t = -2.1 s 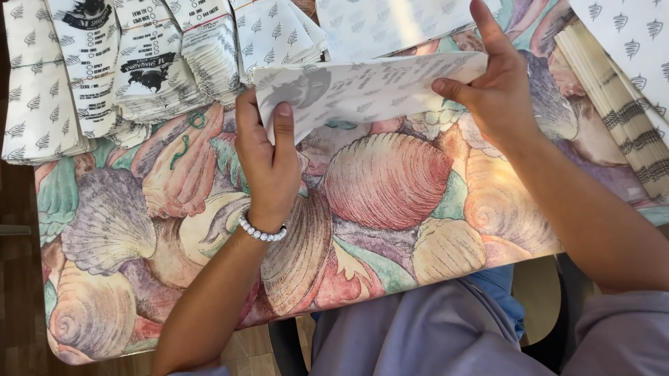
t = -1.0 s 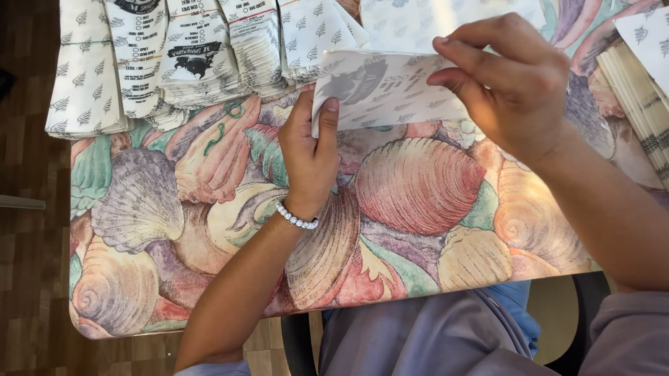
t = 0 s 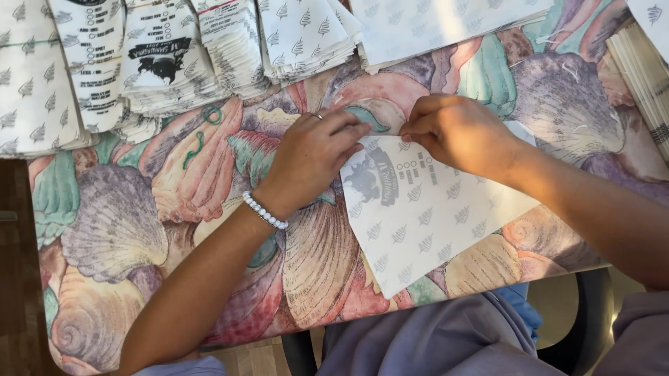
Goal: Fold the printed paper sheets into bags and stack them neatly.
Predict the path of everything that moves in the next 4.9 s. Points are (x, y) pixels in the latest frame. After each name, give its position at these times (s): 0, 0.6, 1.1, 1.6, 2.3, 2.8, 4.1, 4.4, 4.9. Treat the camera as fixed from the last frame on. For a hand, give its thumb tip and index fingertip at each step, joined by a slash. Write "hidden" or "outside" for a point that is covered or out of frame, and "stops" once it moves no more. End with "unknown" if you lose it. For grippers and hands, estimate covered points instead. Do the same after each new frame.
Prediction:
left hand: (358, 142)/(368, 128) (348, 135)/(356, 138) (353, 142)/(363, 137) (355, 149)/(346, 153) (383, 176)/(398, 138) (385, 182)/(401, 133) (396, 180)/(408, 139) (400, 162)/(423, 126) (401, 165)/(416, 130)
right hand: (408, 137)/(406, 132) (421, 135)/(417, 136) (429, 145)/(409, 140) (433, 137)/(384, 134) (455, 144)/(419, 141) (530, 131)/(490, 129) (503, 151)/(465, 135) (520, 145)/(506, 142) (523, 144)/(503, 133)

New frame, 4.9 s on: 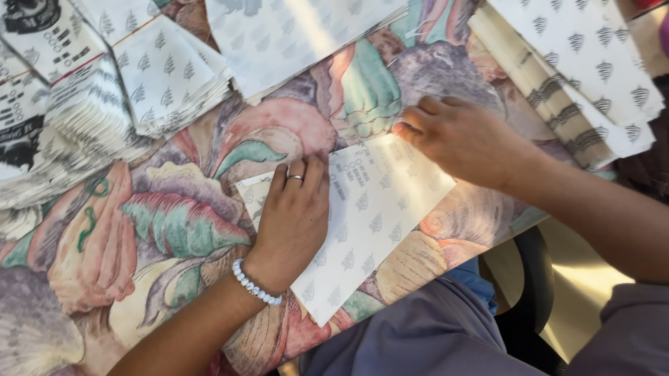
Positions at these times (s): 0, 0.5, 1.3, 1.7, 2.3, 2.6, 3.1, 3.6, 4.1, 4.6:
white printed paper sheet: (345, 214) (333, 220) (331, 215) (333, 212) (331, 216) (333, 219) (334, 219) (337, 217) (349, 215) (355, 148)
left hand: (317, 190)/(321, 153) (327, 195)/(329, 161) (334, 197)/(325, 158) (328, 195)/(323, 158) (305, 202)/(299, 167) (300, 209)/(289, 171) (301, 207)/(284, 174) (293, 203)/(295, 167) (348, 178)/(342, 149) (289, 161)/(284, 152)
right hand: (430, 138)/(409, 131) (381, 167)/(365, 155) (374, 168)/(366, 162) (409, 155)/(403, 148) (373, 159)/(360, 159) (414, 157)/(411, 153) (411, 162)/(410, 161) (346, 175)/(340, 173) (418, 150)/(409, 144) (454, 140)/(448, 47)

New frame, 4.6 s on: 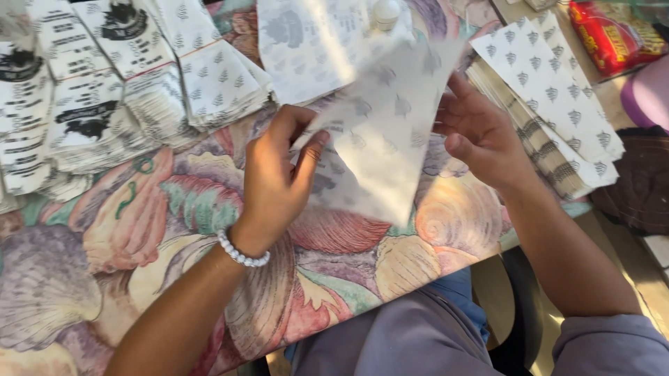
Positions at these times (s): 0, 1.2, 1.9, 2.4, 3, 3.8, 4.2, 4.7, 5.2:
white printed paper sheet: (371, 136) (390, 184) (387, 183) (384, 174) (408, 181) (396, 188) (390, 189) stops
left hand: (320, 134)/(316, 127) (299, 187)/(294, 167) (295, 186)/(298, 178) (294, 186)/(294, 179) (320, 230)/(329, 225) (321, 238)/(325, 236) (311, 241)/(330, 230) (304, 243)/(324, 233) (305, 243)/(320, 240)
right hand: (449, 140)/(449, 70) (374, 152)/(372, 148) (368, 155)/(370, 152) (373, 238)/(368, 229) (355, 247)/(355, 232) (372, 226)/(370, 224) (403, 218)/(392, 213) (420, 214)/(418, 214) (437, 208)/(426, 208)

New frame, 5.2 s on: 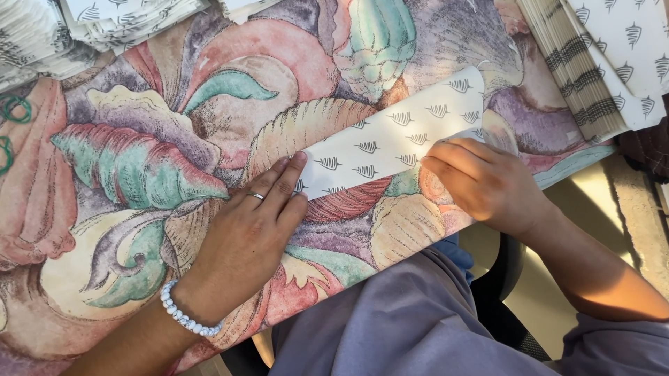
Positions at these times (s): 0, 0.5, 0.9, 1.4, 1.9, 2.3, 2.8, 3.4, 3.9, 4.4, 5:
white printed paper sheet: (387, 144) (386, 147) (392, 145) (388, 147) (395, 147) (380, 137) (387, 137) (374, 144) (352, 152) (361, 165) (367, 158)
left hand: (278, 212)/(297, 207) (278, 211)/(294, 212) (276, 215)/(301, 200) (287, 201)/(302, 198) (304, 205)/(318, 196) (311, 202)/(317, 194) (300, 205)/(351, 166) (292, 209)/(347, 190) (300, 215)/(333, 173) (306, 226)/(345, 187) (301, 224)/(359, 190)
right hand: (442, 162)/(427, 162) (441, 165)/(433, 163) (412, 179)/(399, 172) (428, 169)/(430, 165) (392, 164)/(350, 141) (395, 131)/(361, 124) (463, 85)/(436, 85) (442, 162)/(429, 162) (429, 172)/(431, 174) (409, 145)/(407, 121) (441, 176)/(424, 170)

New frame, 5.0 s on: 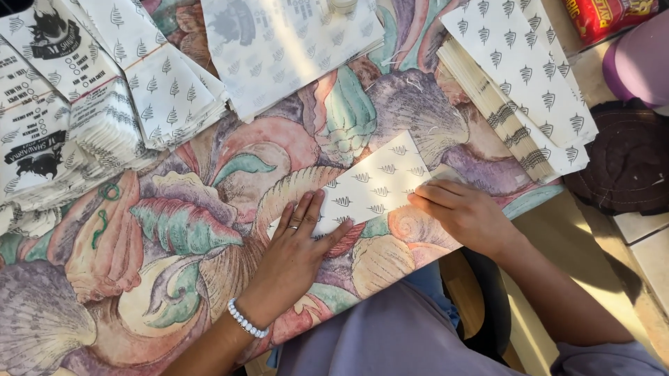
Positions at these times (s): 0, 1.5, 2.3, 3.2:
white printed paper sheet: (361, 190) (358, 176) (335, 180) (350, 196)
left hand: (308, 250)/(354, 218) (295, 247)/(309, 216) (246, 215)/(256, 212) (265, 215)/(256, 200)
right hand: (430, 202)/(413, 198) (400, 132)/(418, 126) (412, 161)/(407, 117) (408, 151)/(403, 100)

